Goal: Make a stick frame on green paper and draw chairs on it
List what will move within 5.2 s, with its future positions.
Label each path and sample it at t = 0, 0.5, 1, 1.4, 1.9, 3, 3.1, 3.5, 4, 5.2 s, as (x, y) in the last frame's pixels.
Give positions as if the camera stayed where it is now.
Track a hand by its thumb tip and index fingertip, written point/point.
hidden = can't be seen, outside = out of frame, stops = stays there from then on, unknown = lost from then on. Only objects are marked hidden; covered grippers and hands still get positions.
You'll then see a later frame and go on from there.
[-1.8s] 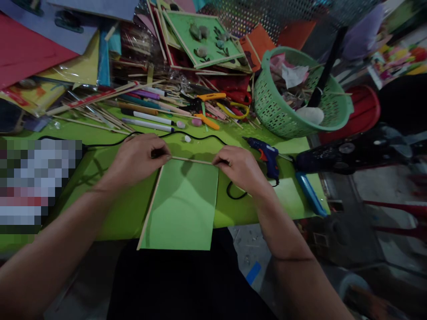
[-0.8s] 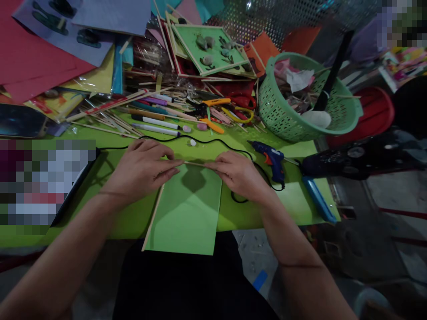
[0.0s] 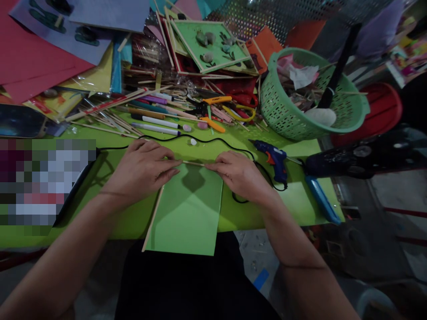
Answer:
green paper sheet: (186, 209) (186, 209) (186, 209) (186, 209) (186, 209) (183, 202) (185, 200) (190, 192) stops
short wooden stick: (194, 164) (194, 164) (193, 164) (193, 164) (197, 165) (151, 172) (148, 176) (149, 187) (145, 187) (145, 187)
left hand: (177, 169)/(180, 167) (174, 161)/(176, 159) (173, 156)/(172, 156) (174, 158)/(170, 159) (172, 160)/(168, 156) (129, 188)/(120, 198) (131, 194)/(121, 206) (140, 203)/(130, 218) (129, 193)/(123, 209) (139, 191)/(138, 199)
right hand: (219, 167)/(204, 168) (215, 168)/(203, 166) (215, 168)/(203, 168) (214, 171)/(202, 170) (231, 150)/(220, 149) (234, 150)/(225, 149) (234, 149)/(225, 149) (235, 147)/(227, 146) (230, 150)/(223, 149) (196, 111)/(188, 110)

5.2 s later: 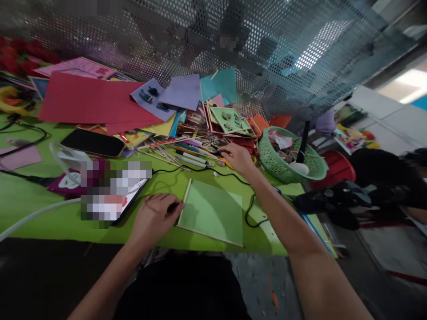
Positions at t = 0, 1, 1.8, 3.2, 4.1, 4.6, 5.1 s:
red-tinted wooden stick: (168, 142) (171, 139) (237, 171) hidden hidden hidden hidden
long wooden stick: hidden hidden hidden (199, 148) (242, 171) (225, 182) (214, 186)
left hand: (181, 204)/(176, 211) (178, 204)/(178, 211) (211, 185)/(208, 195) (96, 274)/(103, 250) (221, 186)/(218, 188) (228, 178)/(226, 186) (187, 176)/(187, 176)
right hand: (222, 154)/(216, 153) (192, 136)/(190, 135) (258, 144)/(243, 155) (213, 139)/(219, 140) (258, 162)/(259, 154) (228, 188)/(227, 179) (234, 193)/(229, 194)

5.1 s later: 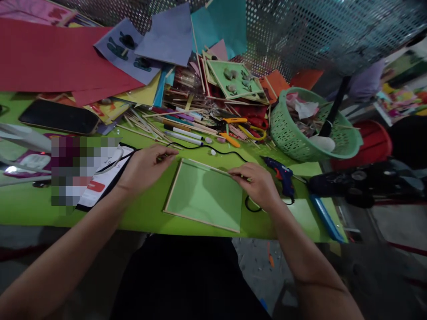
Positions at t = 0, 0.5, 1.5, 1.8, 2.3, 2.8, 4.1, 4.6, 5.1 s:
green paper sheet: (206, 195) (206, 195) (206, 195) (206, 195) (206, 195) (207, 193) (179, 209) (183, 203) (195, 200)
short wooden stick: (173, 185) (173, 185) (173, 185) (173, 185) (173, 185) (173, 184) hidden (205, 172) (229, 191)
long wooden stick: (208, 167) (208, 167) (214, 166) (216, 165) (214, 163) (216, 157) stops
left hand: (174, 156)/(177, 155) (178, 158)/(181, 158) (182, 161)/(184, 159) (183, 160)/(183, 158) (180, 163)/(180, 155) (180, 171)/(175, 169) (217, 173)/(218, 177) (177, 220)/(182, 197) (179, 218)/(195, 202)
right hand: (233, 175)/(227, 175) (228, 175)/(222, 174) (256, 166)/(251, 165) (243, 175)/(240, 177) (245, 170)/(242, 172) (241, 178)/(235, 178) (231, 190)/(226, 180) (222, 194)/(214, 183) (233, 193)/(228, 182)

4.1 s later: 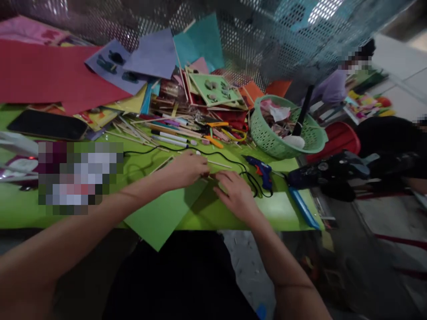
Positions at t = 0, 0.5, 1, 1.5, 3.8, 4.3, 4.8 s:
green paper sheet: (165, 208) (168, 201) (181, 199) (183, 198) (189, 191) stops
short wooden stick: hidden (188, 172) (212, 189) (216, 193) (223, 183) stops
blue hot glue gun: (261, 170) (261, 170) (261, 170) (261, 170) (283, 161) (288, 178) (258, 202)
left hand: (201, 174)/(203, 177) (162, 217)/(168, 197) (165, 217)/(181, 202) (169, 194)/(174, 172) unknown
right hand: (215, 188)/(210, 179) (207, 193)/(199, 183) (216, 191)/(212, 181) (214, 195)/(212, 174) (284, 180)/(284, 172) (283, 197)/(282, 186) (258, 214)/(259, 215)

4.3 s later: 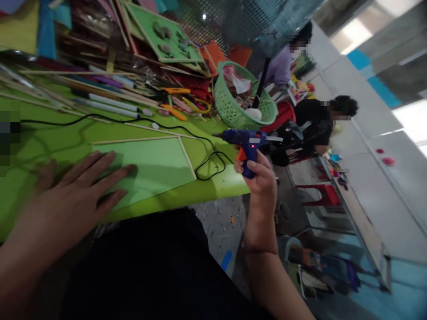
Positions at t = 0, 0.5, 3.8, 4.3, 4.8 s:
blue hot glue gun: (246, 146) (222, 173) (225, 180) stops
right hand: (242, 165)/(242, 155) (222, 183)/(222, 185) (220, 189)/(222, 191) (220, 189)/(225, 193) (219, 189)/(225, 193)

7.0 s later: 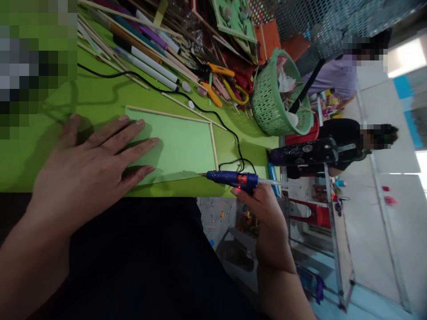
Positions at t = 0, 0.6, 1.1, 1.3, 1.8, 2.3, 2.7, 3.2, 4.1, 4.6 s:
blue hot glue gun: (234, 179) (235, 179) (231, 179) (226, 181) (225, 180) (223, 180) (226, 180) (226, 180) (220, 180) (217, 181)
left hand: (148, 163)/(158, 140) (150, 164)/(157, 141) (149, 165)/(157, 141) (147, 163)/(157, 139) (145, 160)/(156, 139) (141, 159)/(157, 141) (140, 159)/(155, 142) (140, 159)/(156, 142) (138, 160)/(154, 142) (131, 158)/(145, 141)
right hand: (231, 187)/(234, 188) (230, 188)/(237, 193) (228, 188)/(231, 188) (224, 188)/(230, 191) (222, 188)/(229, 190) (219, 190)/(227, 191) (220, 190)/(226, 189) (221, 189)/(228, 188) (217, 189)/(223, 190) (213, 190)/(219, 190)

